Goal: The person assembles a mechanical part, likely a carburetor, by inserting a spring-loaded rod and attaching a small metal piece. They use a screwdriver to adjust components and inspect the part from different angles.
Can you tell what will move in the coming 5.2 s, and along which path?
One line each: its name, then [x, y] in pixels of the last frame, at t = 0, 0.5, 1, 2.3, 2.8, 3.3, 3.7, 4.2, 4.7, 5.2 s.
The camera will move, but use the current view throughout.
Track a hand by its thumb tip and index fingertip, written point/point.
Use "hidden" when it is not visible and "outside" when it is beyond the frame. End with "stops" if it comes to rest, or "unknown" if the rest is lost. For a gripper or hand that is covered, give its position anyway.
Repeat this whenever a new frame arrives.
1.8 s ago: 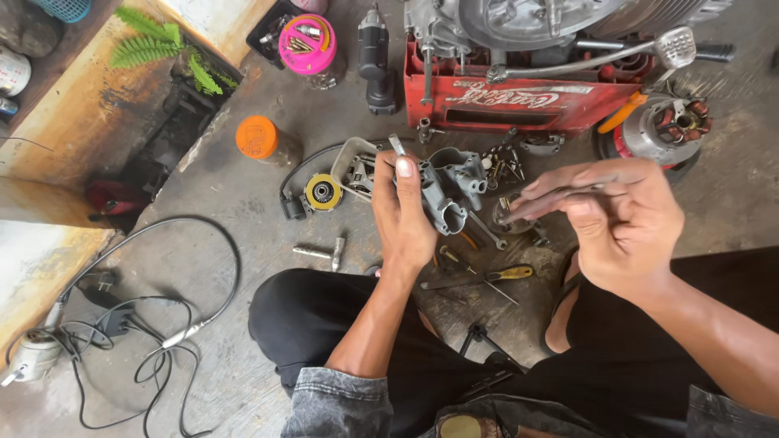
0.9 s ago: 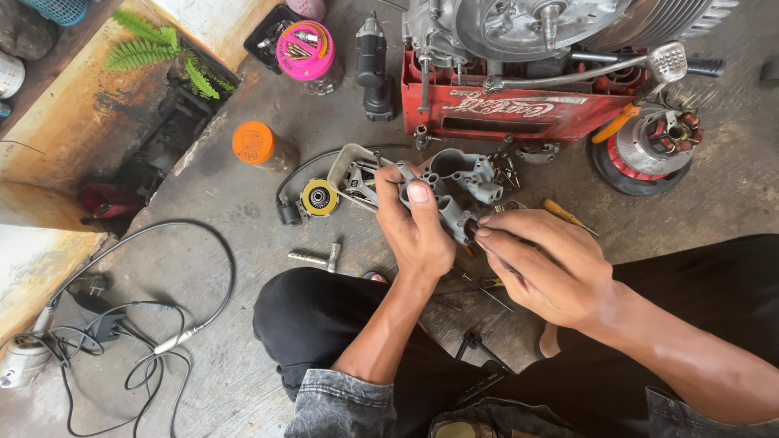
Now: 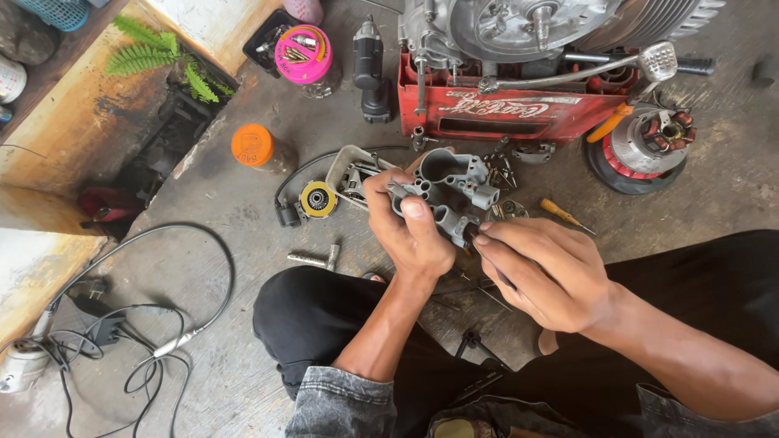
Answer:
grey metal carburetor body: [450, 192] [447, 193] [441, 193] [449, 193] [453, 196] [446, 195] [456, 192] [448, 194] [462, 208] [463, 211]
rolled brown sandpaper: [493, 259] [506, 266] [544, 247] [560, 254] [511, 260] [528, 273] [500, 261] [551, 252] [560, 266] [555, 276]
left hand: [410, 196]/[414, 174] [410, 211]/[411, 190] [396, 206]/[403, 193] [413, 207]/[413, 194] [418, 210]/[417, 196] [403, 205]/[406, 195] [431, 206]/[422, 200] [389, 190]/[413, 187] [399, 192]/[439, 196] [401, 194]/[439, 193]
right hand: [488, 241]/[484, 253] [495, 257]/[502, 256] [519, 249]/[521, 238] [537, 245]/[550, 251] [487, 248]/[501, 247] [502, 258]/[515, 258] [490, 243]/[507, 249] [518, 245]/[526, 236] [529, 262]/[531, 249] [526, 272]/[531, 262]

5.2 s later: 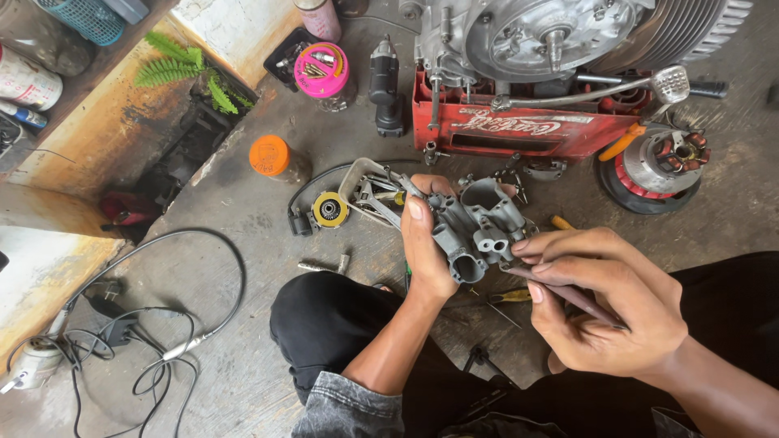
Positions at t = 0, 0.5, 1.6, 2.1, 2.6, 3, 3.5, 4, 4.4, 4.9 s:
grey metal carburetor body: [476, 226] [482, 224] [469, 209] [455, 201] [464, 199] stops
rolled brown sandpaper: [567, 293] hidden [552, 251] [535, 228] [514, 251] [506, 250] [522, 267] [513, 263] [525, 265] [527, 270]
left hand: [416, 208]/[453, 208] [437, 217]/[449, 207] [421, 203]/[434, 201] [401, 188]/[425, 193] [411, 191]/[430, 194] [420, 199]/[432, 198] [434, 210]/[437, 202] [435, 209]/[436, 206] [442, 216]/[436, 204] [447, 222]/[433, 206]
right hand: [538, 288]/[543, 278] [514, 314]/[521, 318] [533, 281]/[534, 251] [533, 246]/[534, 206] [522, 259]/[512, 251] [512, 256]/[513, 256] [507, 257]/[515, 259] [516, 253]/[507, 253] [513, 249]/[512, 256] [506, 246]/[508, 254]

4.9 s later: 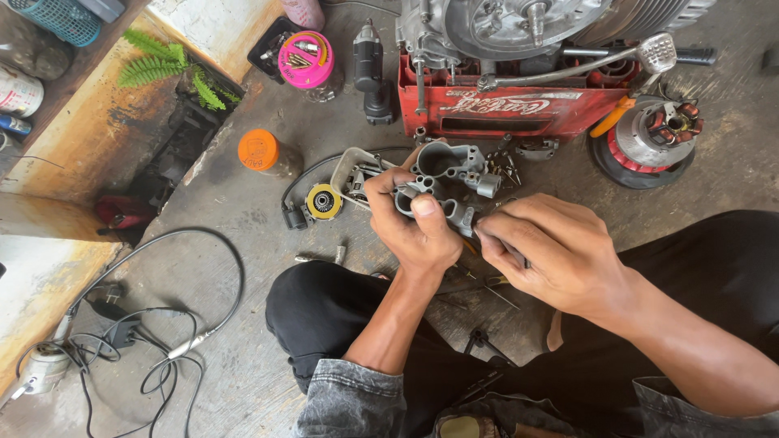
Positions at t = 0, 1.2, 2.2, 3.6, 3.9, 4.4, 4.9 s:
grey metal carburetor body: [448, 185] [435, 187] [445, 189] [442, 193] [453, 201] [435, 194] [434, 195]
rolled brown sandpaper: [509, 249] [533, 240] [509, 245] [519, 226] [522, 229] [519, 226] [508, 237]
left hand: [425, 205]/[414, 191] [383, 200]/[396, 188] [411, 210]/[410, 190] [424, 228]/[409, 200] [451, 242]/[418, 209] [419, 234]/[396, 199] [408, 227]/[396, 199]
right hand: [487, 227]/[489, 235] [506, 235]/[515, 219] [493, 236]/[488, 235] [487, 238]/[509, 234] [490, 237]/[513, 241] [485, 232]/[501, 221] [471, 233]/[489, 223]

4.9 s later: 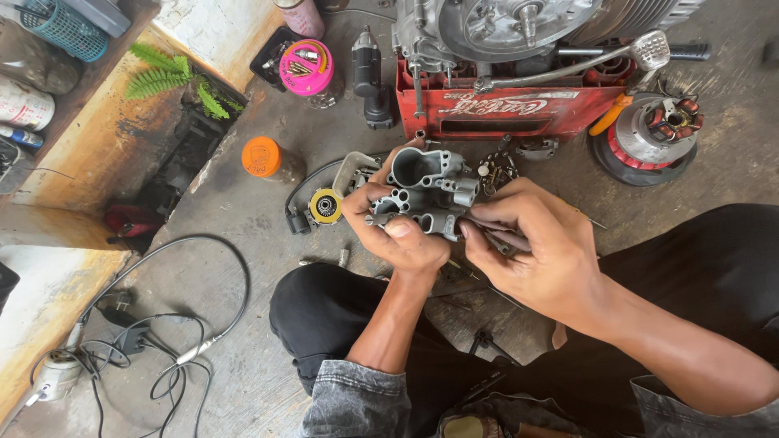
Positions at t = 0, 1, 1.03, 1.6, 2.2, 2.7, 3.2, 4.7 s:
grey metal carburetor body: [427, 195] [421, 181] [422, 182] [427, 188] [432, 188] [435, 187] [442, 189] [429, 187]
rolled brown sandpaper: [502, 235] [552, 244] [549, 240] [494, 246] [507, 251] [485, 235] [489, 239] [547, 258]
left hand: [401, 226]/[391, 200] [359, 192]/[387, 185] [359, 192]/[388, 184] [364, 201]/[395, 189] [378, 202]/[395, 188] [383, 197]/[399, 194] [418, 203]/[413, 192] [366, 189]/[393, 183]
right hand: [466, 232]/[483, 221] [523, 223]/[550, 236] [519, 222]/[544, 233] [484, 245]/[480, 231] [479, 240]/[493, 233] [485, 226]/[475, 223] [497, 224]/[495, 238] [518, 243]/[534, 252]

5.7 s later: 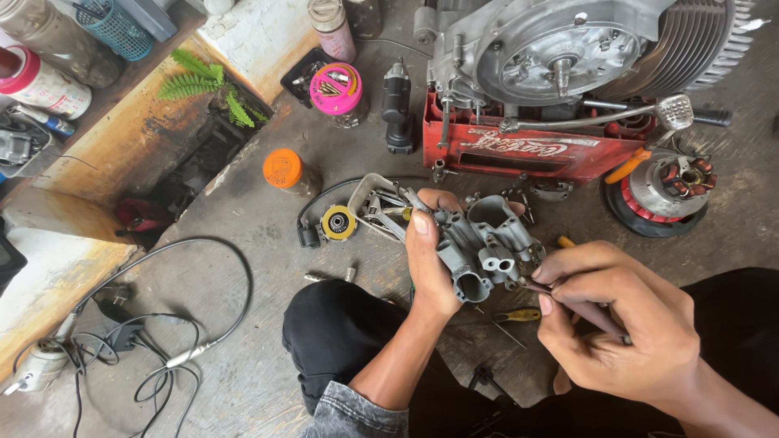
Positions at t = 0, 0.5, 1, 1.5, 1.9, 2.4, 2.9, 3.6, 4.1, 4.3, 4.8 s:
grey metal carburetor body: [484, 245] [489, 242] [488, 238] [484, 233] [479, 227] [478, 227] [477, 228] [478, 226] [476, 224] [477, 224] [468, 220]
rolled brown sandpaper: [582, 308] [566, 315] [511, 299] [524, 291] [533, 284] [545, 276] [525, 263] [522, 267] [505, 264] [513, 272] [523, 271]
left hand: [421, 223]/[459, 230] [432, 225]/[460, 230] [440, 227]/[456, 224] [427, 212]/[456, 226] [424, 207]/[453, 220] [423, 205]/[454, 219] [424, 207]/[455, 222] [425, 216]/[444, 220] [423, 208]/[443, 225] [422, 208]/[441, 227] [416, 202]/[438, 221]
right hand: [546, 300]/[566, 304] [525, 302]/[527, 296] [533, 304]/[527, 314] [546, 288]/[505, 272] [520, 304]/[490, 288] [520, 273]/[512, 264] [510, 268]/[511, 259] [507, 266]/[509, 261] [518, 265]/[515, 251] [533, 269]/[514, 246] [516, 278]/[487, 244]

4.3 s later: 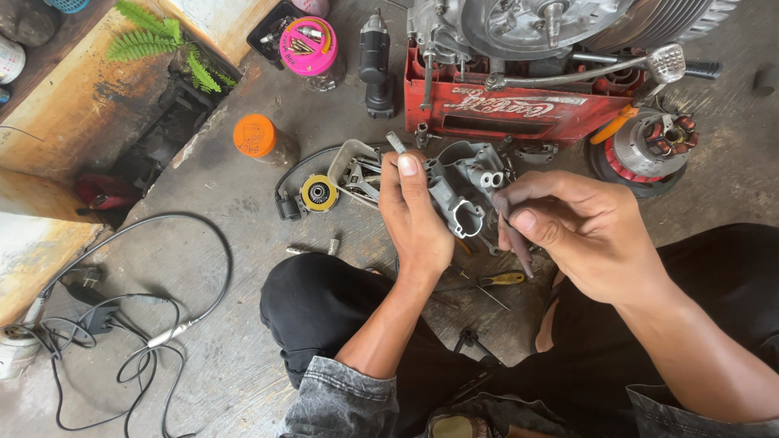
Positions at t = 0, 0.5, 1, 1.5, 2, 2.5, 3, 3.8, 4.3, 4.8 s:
grey metal carburetor body: [465, 186] [454, 182] [439, 177] [414, 179] [436, 182] [445, 190] [450, 197] [456, 199] stops
rolled brown sandpaper: [514, 234] [530, 231] [537, 196] [453, 272] [454, 263] hidden hidden hidden hidden hidden
spring-loaded metal rod assembly: hidden hidden hidden hidden hidden [506, 210] [476, 249] [472, 241] [461, 236] [463, 240]
left hand: [405, 170]/[426, 190] [398, 164]/[423, 184] [379, 160]/[404, 177] [362, 159]/[392, 176] [388, 156]/[412, 173] [397, 167]/[417, 186] [408, 174]/[417, 195] [414, 172]/[420, 200] [420, 171]/[425, 201] [425, 174]/[432, 197]
right hand: [525, 231]/[505, 208] [505, 242]/[476, 206] [532, 201]/[521, 172] [466, 282]/[463, 272] [504, 251]/[504, 234] [505, 212]/[505, 196] [488, 261]/[485, 247] [484, 247]/[485, 247] [473, 240]/[476, 249] [471, 245]/[495, 263]

